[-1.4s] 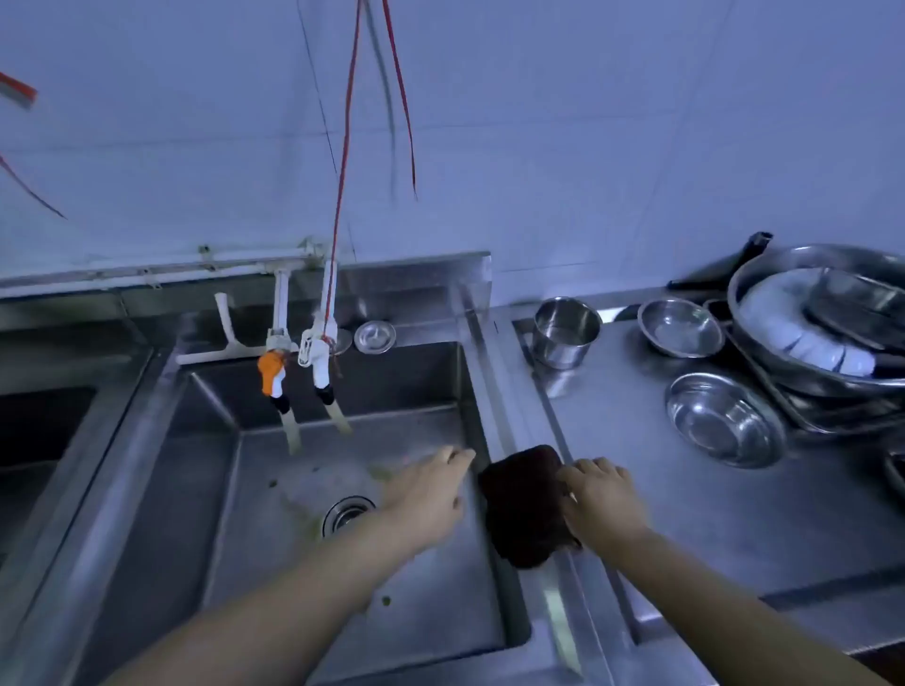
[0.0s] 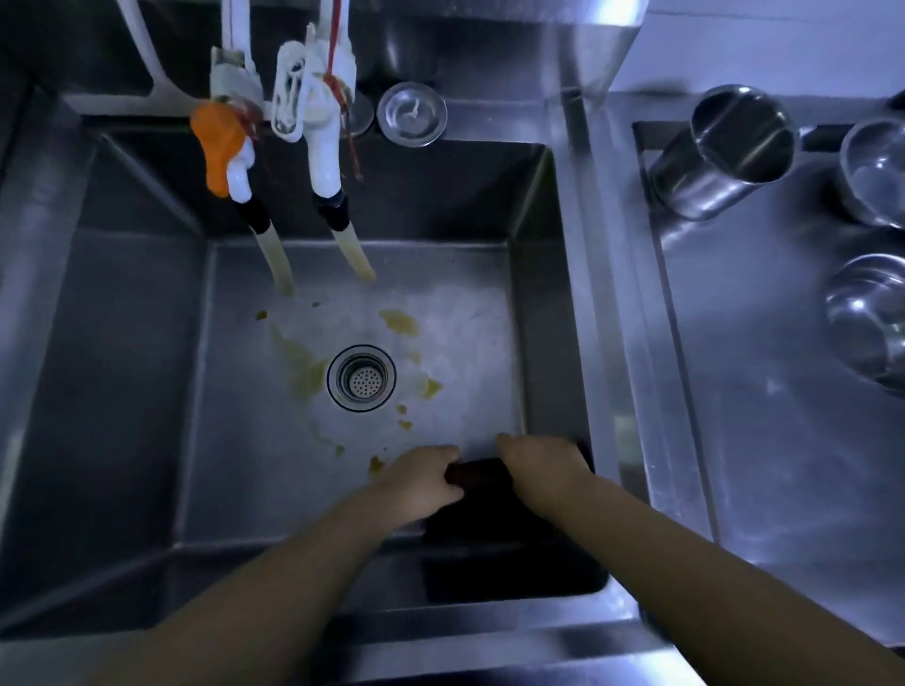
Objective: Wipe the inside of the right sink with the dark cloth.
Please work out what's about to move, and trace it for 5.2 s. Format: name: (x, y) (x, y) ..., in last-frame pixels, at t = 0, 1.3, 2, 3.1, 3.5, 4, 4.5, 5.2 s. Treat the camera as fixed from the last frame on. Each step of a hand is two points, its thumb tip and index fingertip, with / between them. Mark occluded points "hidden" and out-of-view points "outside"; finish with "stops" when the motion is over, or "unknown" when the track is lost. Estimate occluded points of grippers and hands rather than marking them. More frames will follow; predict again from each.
dark brown cloth: (484, 498) (483, 291) (473, 355) (440, 287) (411, 297) (424, 433) (413, 379) (312, 294)
left hand: (457, 490)/(457, 480) (379, 410)/(394, 374) (372, 416)/(389, 378) (303, 432)/(301, 376) (300, 429)/(302, 376) (303, 442)/(303, 378) (302, 442)/(301, 378) (301, 427)/(299, 374)
right hand: (516, 463)/(505, 449) (460, 295)/(488, 269) (443, 368)/(456, 330) (399, 285)/(437, 256) (386, 324)/(385, 285) (396, 471)/(401, 421) (375, 402)/(400, 354) (277, 312)/(302, 270)

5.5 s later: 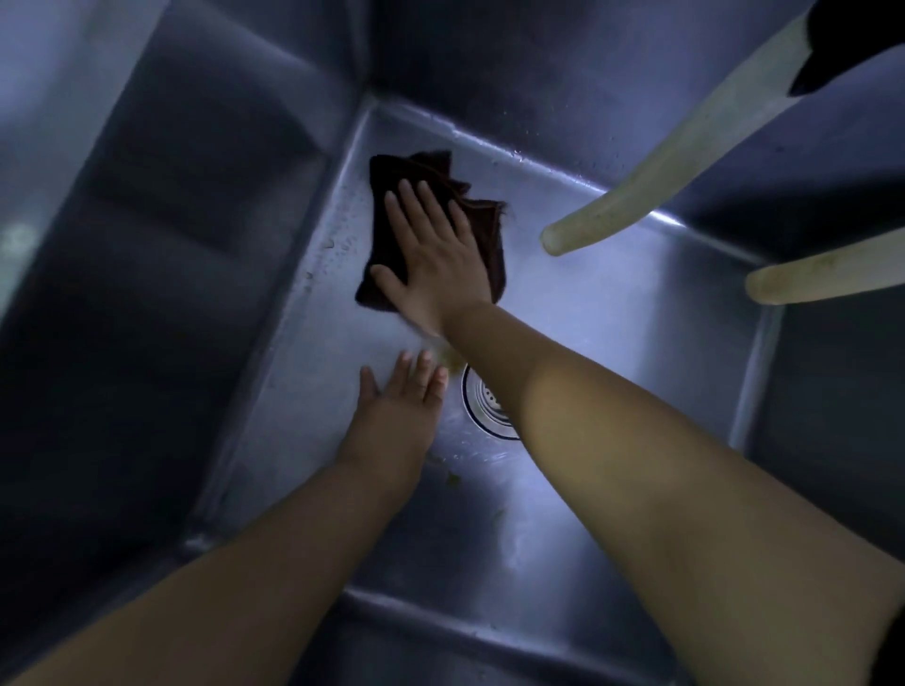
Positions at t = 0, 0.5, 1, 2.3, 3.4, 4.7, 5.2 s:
dark brown cloth: (428, 233) (712, 321) (550, 195) (595, 78) (538, 258) (408, 321) (372, 245)
left hand: (416, 433)/(439, 355) (417, 444)/(438, 356) (432, 445)/(438, 353) (417, 430)/(438, 353) (392, 448)/(424, 370) (453, 353)/(410, 271) (402, 278)/(377, 187)
right hand: (377, 263)/(397, 194) (669, 302)/(728, 279) (495, 155)/(562, 174) (550, 125)/(557, 61) (495, 296)/(499, 229) (572, 433)/(578, 382) (573, 438)/(572, 390)

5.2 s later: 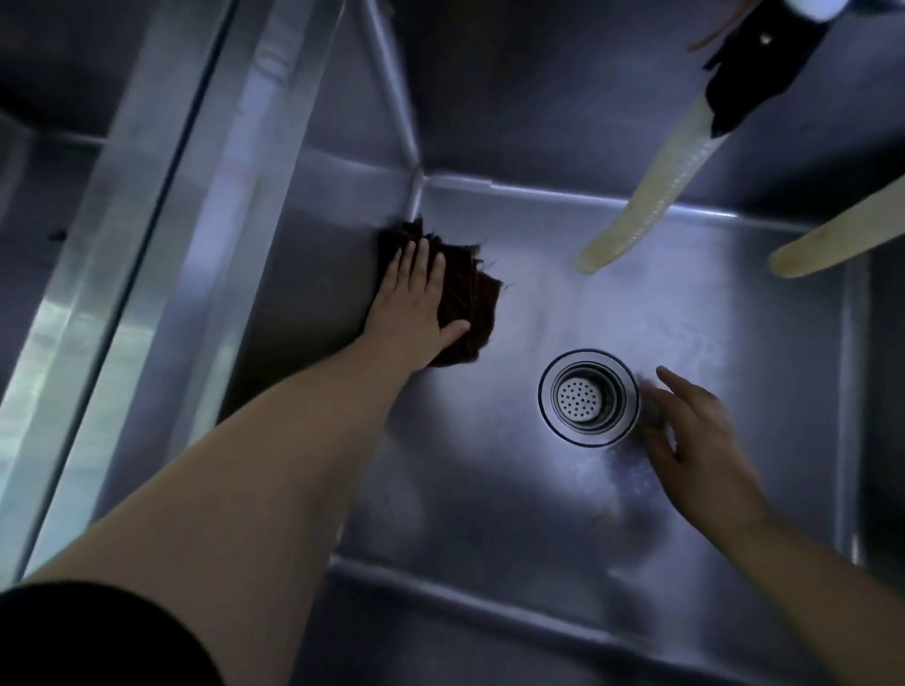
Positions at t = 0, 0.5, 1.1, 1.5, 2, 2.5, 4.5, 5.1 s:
dark brown cloth: (438, 294) (394, 481) (566, 478) (721, 554) (447, 506) (462, 533) (606, 677) outside
left hand: (467, 317)/(435, 247) (422, 525)/(417, 438) (585, 535)/(607, 440) (726, 617)/(782, 551) (406, 576)/(477, 498) (432, 587)/(514, 557) outside outside
right hand: (653, 436)/(642, 390) (688, 462)/(661, 420) outside/(865, 506) outside outside outside outside outside

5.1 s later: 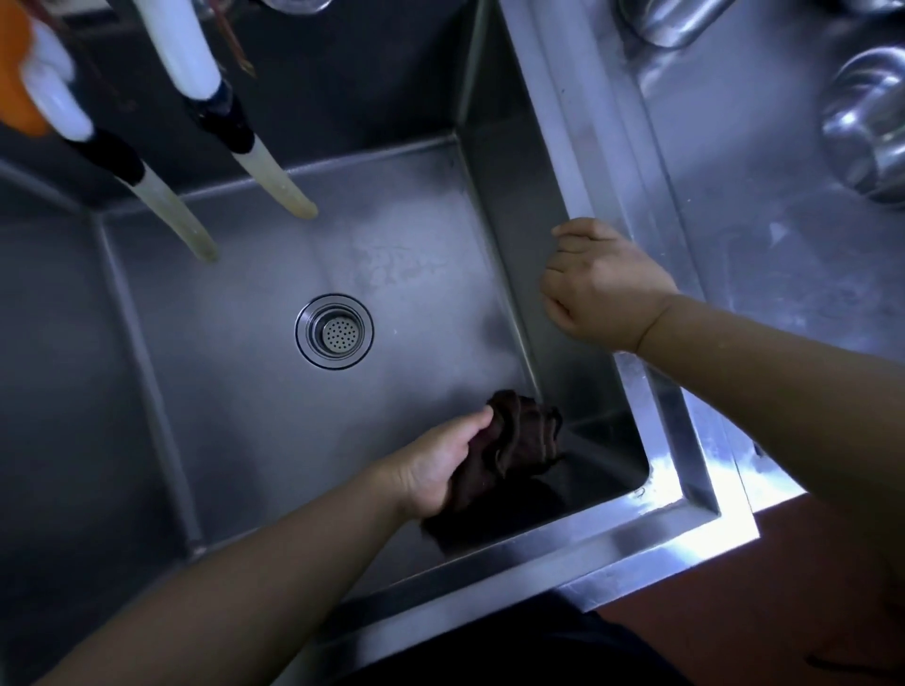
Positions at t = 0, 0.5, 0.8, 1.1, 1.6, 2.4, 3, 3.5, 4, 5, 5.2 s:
dark brown cloth: (498, 455) (401, 376) (395, 378) (387, 382) (371, 389) (341, 422) (237, 353) (354, 273) (292, 408) (170, 220) (139, 280)
left hand: (497, 414)/(529, 435) (342, 363)/(341, 367) (378, 401)/(396, 367) (343, 433)/(347, 427) (310, 429)/(300, 427) outside outside outside outside outside outside
right hand: (555, 275)/(569, 293) (548, 278)/(567, 297) (562, 295)/(568, 302) (465, 356)/(461, 346) (427, 356)/(434, 353) (362, 470)/(322, 429) (240, 405)/(209, 359) (324, 317)/(339, 270) (293, 463)/(272, 420) (145, 266)/(150, 214) (118, 335)/(115, 285)

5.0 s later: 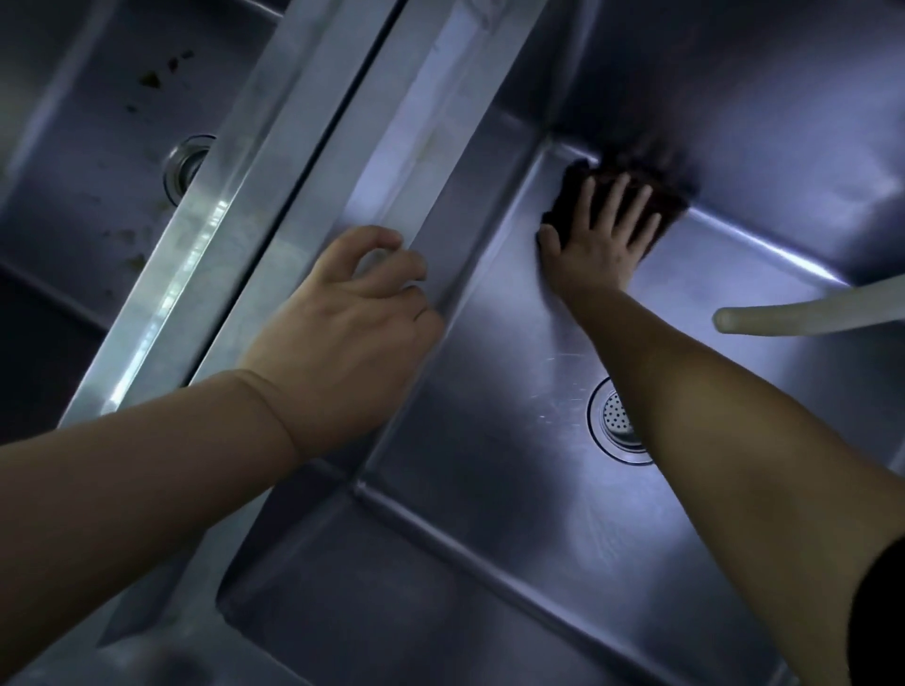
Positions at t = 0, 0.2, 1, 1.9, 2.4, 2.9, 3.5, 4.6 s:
dark brown cloth: (611, 209) (538, 238) (408, 475) (534, 472) (663, 303) (732, 486) (600, 520) (591, 241)
left hand: (402, 322)/(402, 344) (409, 316)/(407, 340) (402, 327)/(404, 335) (478, 442)/(487, 421) (511, 431)/(536, 390) (514, 450)/(545, 385) (517, 463)/(544, 387) (518, 438)/(541, 379)
right hand: (550, 229)/(595, 188) (480, 270)/(512, 223) (419, 529)/(382, 494) (524, 528)/(504, 467) (622, 336)/(641, 277) (667, 492)/(707, 446) (579, 570)/(573, 508) (544, 273)/(565, 221)

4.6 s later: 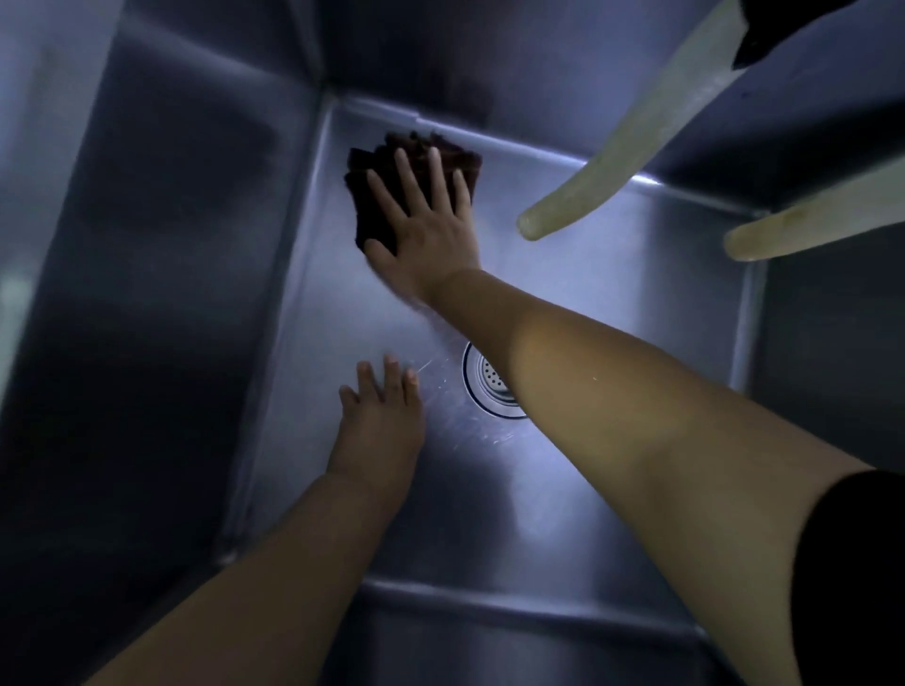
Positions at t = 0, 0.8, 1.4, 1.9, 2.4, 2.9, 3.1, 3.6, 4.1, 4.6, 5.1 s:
dark brown cloth: (410, 194) (650, 229) (584, 445) (661, 293) (702, 292) (612, 453) (525, 471) (474, 294) (522, 399) (511, 378) (514, 367)
left hand: (398, 431)/(404, 358) (394, 427)/(404, 358) (391, 431)/(404, 363) (406, 460)/(407, 362) (406, 464)/(409, 363) (407, 464)/(410, 365) (379, 417)/(378, 348) (359, 380)/(361, 326) (386, 420)/(393, 353) (393, 430)/(404, 367) (395, 438)/(406, 378)
right hand: (370, 241)/(377, 178) (602, 254)/(630, 196) (533, 490)/(555, 417) (606, 324)/(634, 263) (642, 317)/(681, 266) (551, 492)/(584, 426) (481, 524)/(498, 446) (426, 333)/(452, 270) (486, 435)/(514, 386) (481, 394)/(506, 401) (475, 391)/(512, 373)

